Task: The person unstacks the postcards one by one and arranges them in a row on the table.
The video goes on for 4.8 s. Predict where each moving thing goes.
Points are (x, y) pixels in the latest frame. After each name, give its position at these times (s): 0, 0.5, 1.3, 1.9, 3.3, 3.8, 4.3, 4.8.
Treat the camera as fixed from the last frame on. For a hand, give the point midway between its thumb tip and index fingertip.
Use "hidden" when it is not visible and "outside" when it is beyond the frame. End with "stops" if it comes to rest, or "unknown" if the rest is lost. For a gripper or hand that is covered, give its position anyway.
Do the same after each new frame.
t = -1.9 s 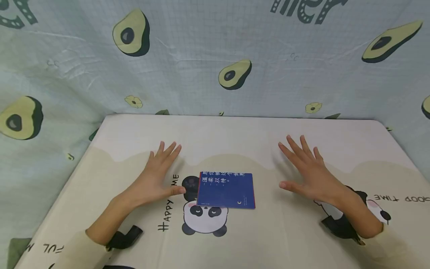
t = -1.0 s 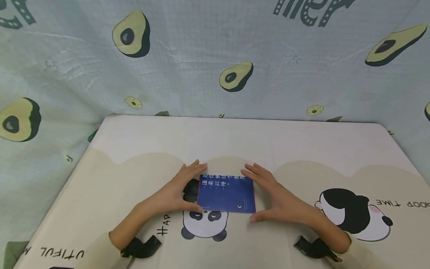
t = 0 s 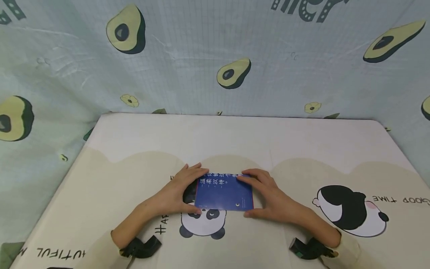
blue postcard: (224, 192) (224, 190) (224, 186) (222, 184) (183, 149) (168, 139) (159, 134) (158, 132)
left hand: (203, 192) (203, 190) (201, 185) (199, 182) (164, 147) (154, 138) (146, 132) (145, 131)
right hand: (238, 197) (237, 193) (238, 191) (241, 187) (201, 153) (185, 143) (175, 137) (172, 134)

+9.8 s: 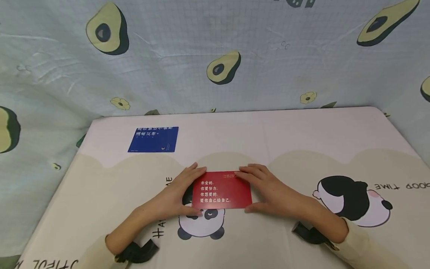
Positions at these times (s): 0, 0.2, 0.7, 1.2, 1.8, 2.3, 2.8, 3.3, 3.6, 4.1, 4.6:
red postcard with four lines of text: (222, 190) (222, 190) (222, 190) (223, 191) (222, 186) (221, 181) (216, 164) (210, 144) (207, 138) (204, 135) (202, 137)
left hand: (202, 191) (201, 190) (201, 190) (203, 193) (201, 187) (197, 182) (192, 164) (187, 144) (185, 138) (182, 134) (183, 138)
right hand: (238, 192) (237, 192) (237, 193) (238, 194) (238, 189) (235, 186) (233, 170) (227, 149) (223, 142) (218, 136) (215, 137)

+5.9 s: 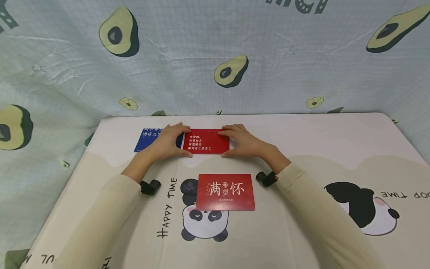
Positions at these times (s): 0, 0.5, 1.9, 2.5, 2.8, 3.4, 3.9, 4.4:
left hand: (189, 143) (189, 143) (187, 140) (187, 140) (192, 147) (198, 175) (203, 188) (202, 189)
right hand: (218, 144) (218, 145) (219, 143) (230, 144) (234, 151) (242, 178) (241, 194) (241, 195)

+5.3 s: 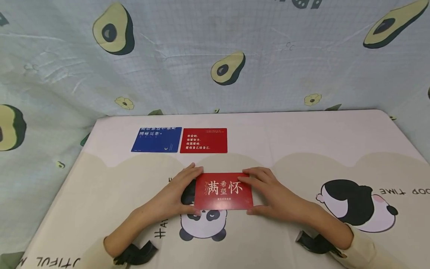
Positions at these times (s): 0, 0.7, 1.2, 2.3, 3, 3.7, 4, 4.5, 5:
red postcard with large characters: (224, 191) (224, 191) (224, 191) (224, 190) (223, 184) (233, 165) (240, 158) (250, 146) (256, 138)
right hand: (240, 196) (239, 195) (239, 195) (240, 193) (241, 189) (251, 173) (258, 166) (268, 153) (271, 144)

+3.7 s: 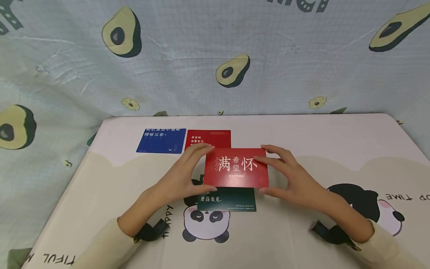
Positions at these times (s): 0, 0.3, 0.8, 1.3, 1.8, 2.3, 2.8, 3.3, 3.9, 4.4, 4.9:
red postcard with large characters: (236, 167) (243, 160) (254, 148) (259, 141) (260, 140) (257, 142) stops
left hand: (212, 169) (219, 161) (229, 150) (237, 141) (237, 141) (236, 141) (236, 142) (235, 141) (235, 141) (236, 141) (233, 136)
right hand: (255, 176) (262, 169) (271, 155) (275, 147) (274, 145) (272, 145) (272, 146) (271, 146) (272, 146) (272, 146) (276, 141)

